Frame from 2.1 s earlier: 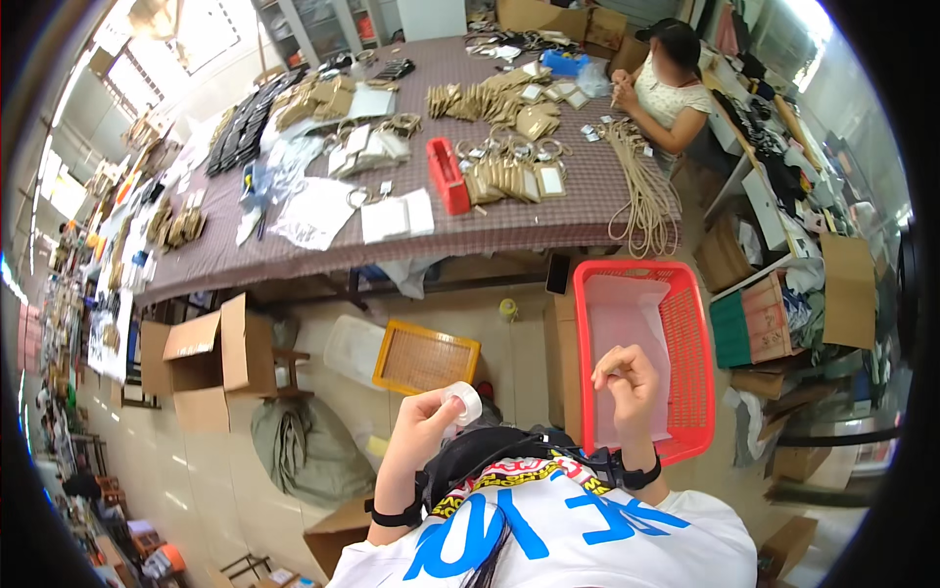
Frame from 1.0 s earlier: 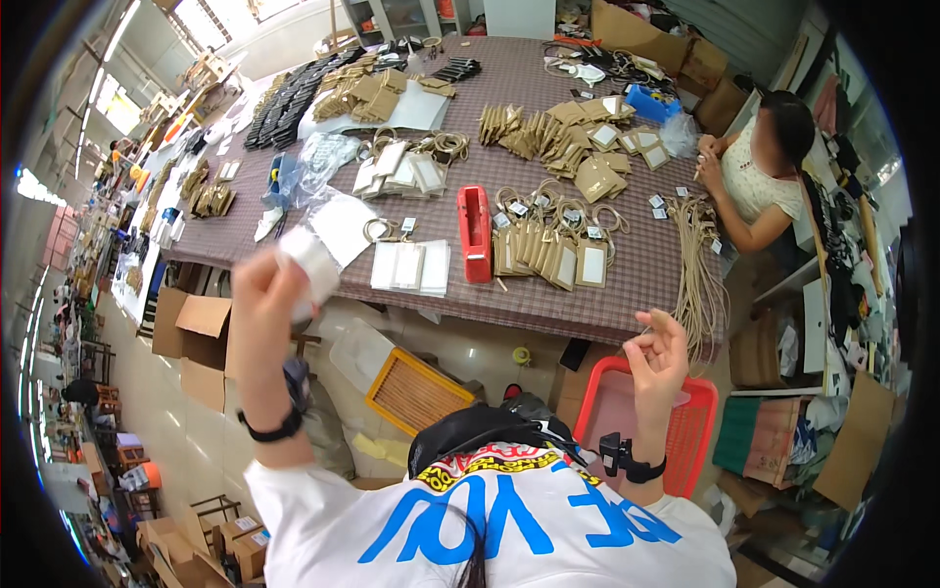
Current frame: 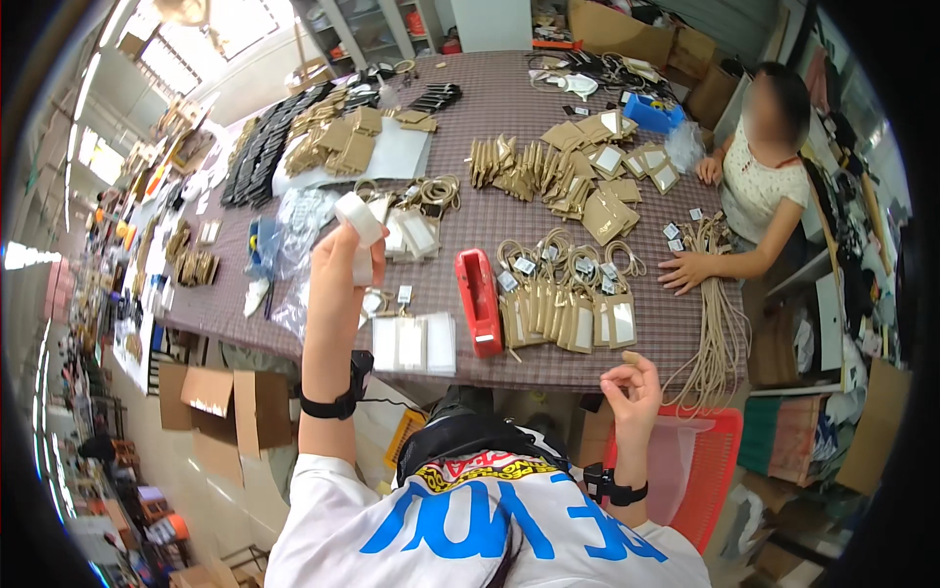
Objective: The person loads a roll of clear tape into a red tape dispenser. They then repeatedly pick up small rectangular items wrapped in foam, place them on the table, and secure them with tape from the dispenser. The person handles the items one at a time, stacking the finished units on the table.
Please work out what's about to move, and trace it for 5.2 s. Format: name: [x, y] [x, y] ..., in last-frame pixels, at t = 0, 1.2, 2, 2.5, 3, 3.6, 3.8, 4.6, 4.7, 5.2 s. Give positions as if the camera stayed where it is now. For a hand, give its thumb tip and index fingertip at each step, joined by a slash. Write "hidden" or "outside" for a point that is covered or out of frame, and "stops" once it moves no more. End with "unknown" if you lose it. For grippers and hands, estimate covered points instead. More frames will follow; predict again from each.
clear tape roll: [358, 218] [405, 393] [431, 391] [428, 380] [430, 380] [433, 391] [475, 380] [532, 357] stops
clear tape roll: [363, 262] [394, 410] [416, 405] [417, 398] [418, 396] [418, 395] [416, 389] [480, 273] [479, 271] [446, 325]
left hand: [350, 219]/[379, 232] [400, 391]/[413, 401] [424, 388]/[436, 396] [424, 379]/[437, 386] [425, 378]/[438, 386] [433, 387]/[439, 390] [436, 390]/[440, 369] [485, 253]/[498, 243] [485, 253]/[500, 242] [458, 304]/[469, 282]
right hand: [603, 381]/[623, 354] [519, 333]/[551, 319] [520, 335]/[546, 322] [512, 343]/[539, 334] [516, 335]/[544, 327] [418, 400]/[431, 378] [478, 383]/[493, 370] [533, 360]/[547, 350] [535, 360]/[548, 349] [539, 365]/[553, 354]

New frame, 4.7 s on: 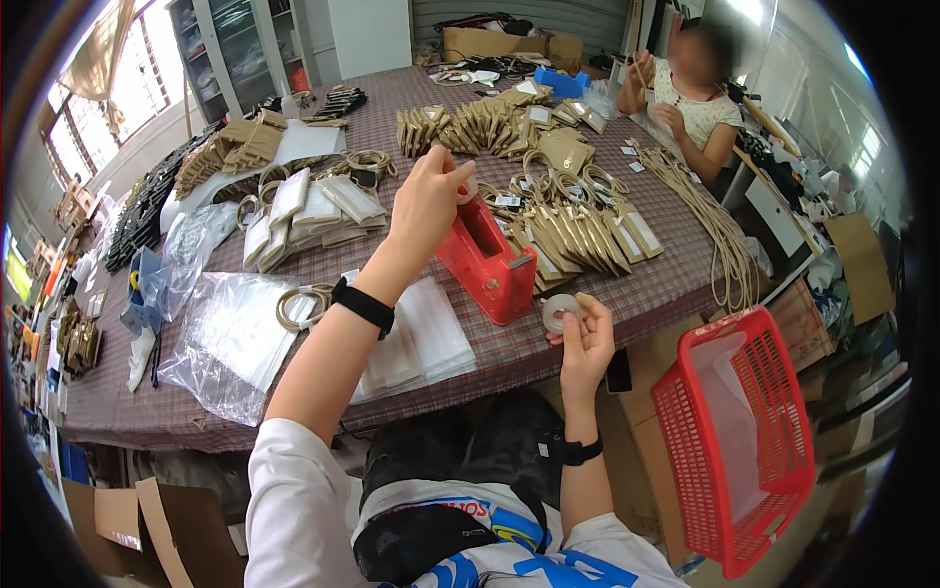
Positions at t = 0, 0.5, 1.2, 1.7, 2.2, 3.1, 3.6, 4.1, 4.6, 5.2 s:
clear tape roll: [562, 313] [571, 316] [448, 416] [442, 435] [456, 423] [470, 437] [471, 435] [473, 432] [481, 428] [501, 415]
clear tape roll: [464, 190] [473, 232] stops
left hand: [454, 191]/[471, 171] [451, 231]/[461, 193] [436, 422]/[434, 379] [432, 427]/[428, 389] [445, 429]/[439, 389] [459, 455]/[443, 435] [467, 459]/[449, 439] [470, 454]/[451, 434] [456, 443]/[460, 422] [429, 446]/[420, 434]
right hand: [569, 312]/[577, 294] [576, 315]/[586, 296] [463, 438]/[467, 405] [444, 455]/[449, 423] [457, 449]/[466, 416] [461, 443]/[468, 417] [467, 442]/[465, 416] [473, 439]/[466, 415] [485, 432]/[474, 409] [509, 414]/[492, 402]

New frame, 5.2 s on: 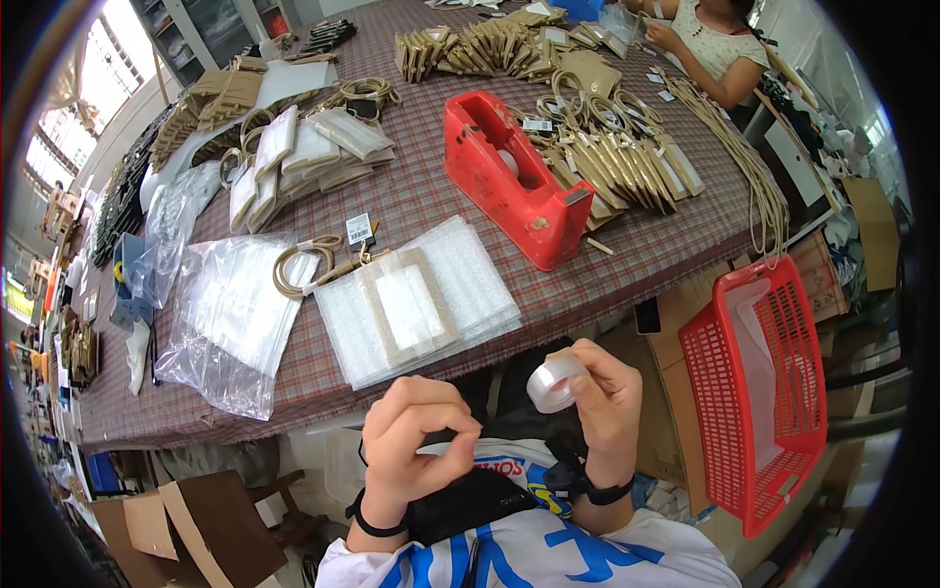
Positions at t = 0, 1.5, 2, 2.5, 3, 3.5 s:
clear tape roll: [557, 384] [623, 370] [632, 373] [633, 374] [593, 373] [562, 409]
clear tape roll: [507, 162] [507, 162] [518, 184] [534, 219] [466, 270] [468, 270]
left hand: [477, 427]/[468, 417] [503, 232]/[463, 198] [487, 168]/[472, 121] [539, 264]/[506, 162] [464, 288]/[450, 238] [527, 432]/[524, 402]
right hand: [569, 383]/[543, 367] [642, 374]/[614, 352] [646, 376]/[625, 355] [648, 377]/[628, 352] [606, 380]/[590, 349] [565, 424]/[557, 377]

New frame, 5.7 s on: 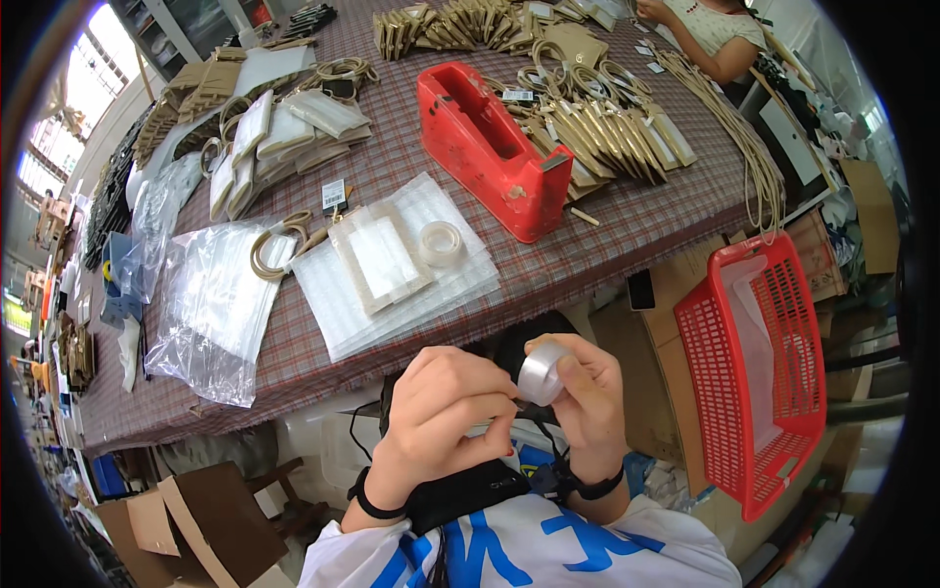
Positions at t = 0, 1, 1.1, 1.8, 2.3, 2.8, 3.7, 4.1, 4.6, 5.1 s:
clear tape roll: [543, 372] [504, 372] [503, 382] [464, 350] [498, 368] [498, 366] [527, 296] [500, 313] [489, 226] [457, 104]
short wooden stick: [585, 216] [585, 216] [585, 216] [578, 221] [521, 325] [493, 360] [485, 326] [482, 314] [513, 229] [444, 106]
left hand: [499, 406]/[507, 402] [479, 372]/[459, 317] [480, 374]/[464, 319] [443, 344]/[415, 265] [469, 354]/[455, 270] [477, 321]/[472, 227] [480, 286]/[432, 227] [477, 320]/[477, 295] [458, 228]/[461, 216] [440, 106]/[435, 96]
right hand: [563, 359]/[530, 338] [513, 381]/[520, 330] [510, 391]/[514, 335] [589, 228]/[593, 219] [537, 325]/[530, 308] [524, 350]/[527, 329] [546, 299]/[566, 288] [513, 320]/[520, 308] [524, 248]/[525, 227] [567, 191]/[563, 184]

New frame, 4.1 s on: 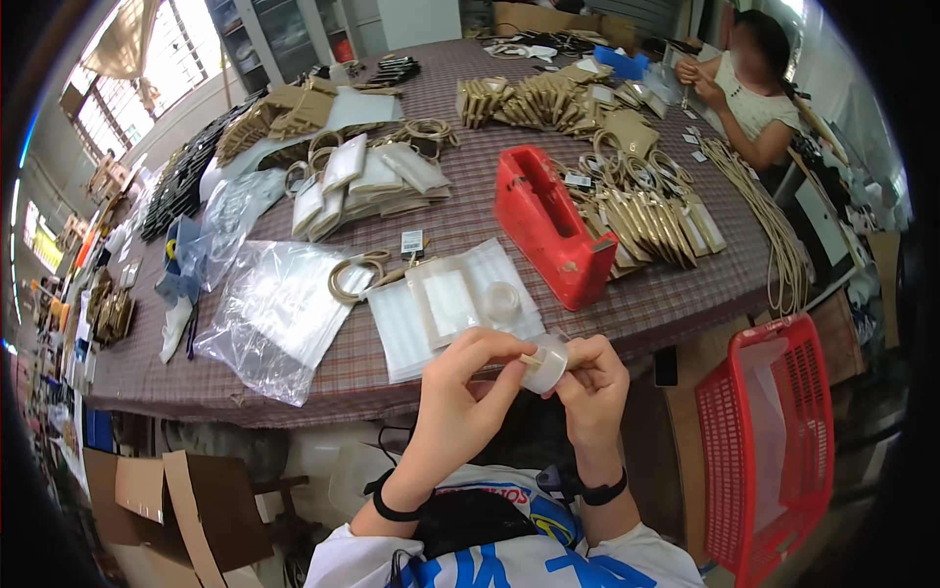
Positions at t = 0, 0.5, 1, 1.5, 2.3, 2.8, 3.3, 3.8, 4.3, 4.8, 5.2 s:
clear tape roll: [543, 363] [546, 291] [529, 182] [529, 188] [535, 193] [528, 203] [527, 205] [528, 204] hidden hidden hidden
short wooden stick: [530, 360] [581, 293] [527, 182] hidden hidden hidden hidden hidden hidden hidden hidden
left hand: [524, 366]/[527, 346] [522, 289]/[525, 280] [515, 183]/[511, 173] [515, 189]/[510, 182] [520, 194]/[516, 194] [511, 186]/[508, 168] [531, 220]/[526, 173] [533, 214]/[518, 190] [531, 220]/[517, 190] [521, 206]/[510, 169] [526, 211]/[516, 173]
right hand: [553, 371]/[560, 361] [571, 312]/[573, 295] [610, 270]/[607, 263] stops

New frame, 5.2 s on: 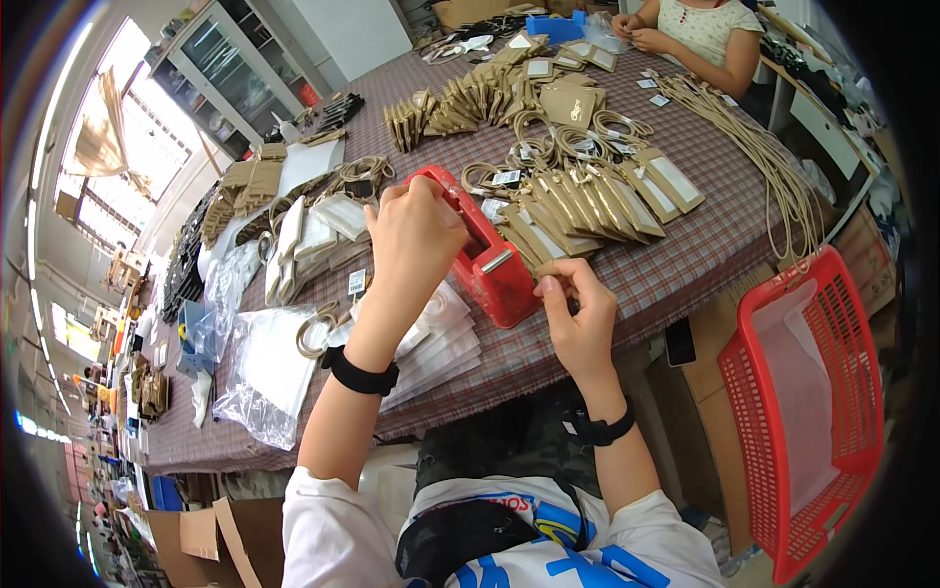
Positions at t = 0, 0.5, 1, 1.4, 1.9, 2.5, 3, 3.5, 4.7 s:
clear tape roll: hidden [459, 223] [451, 226] [449, 221] [439, 221] [438, 220] [437, 212] [440, 205] [497, 151]
left hand: [452, 229]/[432, 194] [444, 220]/[438, 189] [440, 233]/[434, 198] [459, 237]/[440, 190] [446, 236]/[429, 197] [444, 239]/[432, 197] [442, 229]/[424, 190] [451, 221]/[412, 187] [458, 267]/[459, 263]
right hand: [546, 275]/[542, 270] [547, 276]/[542, 270] [545, 279]/[541, 272] [540, 284]/[538, 276] [532, 303]/[534, 290] [534, 307]/[537, 293] [539, 297]/[537, 286] [452, 228]/[432, 183] [490, 160]/[492, 120]

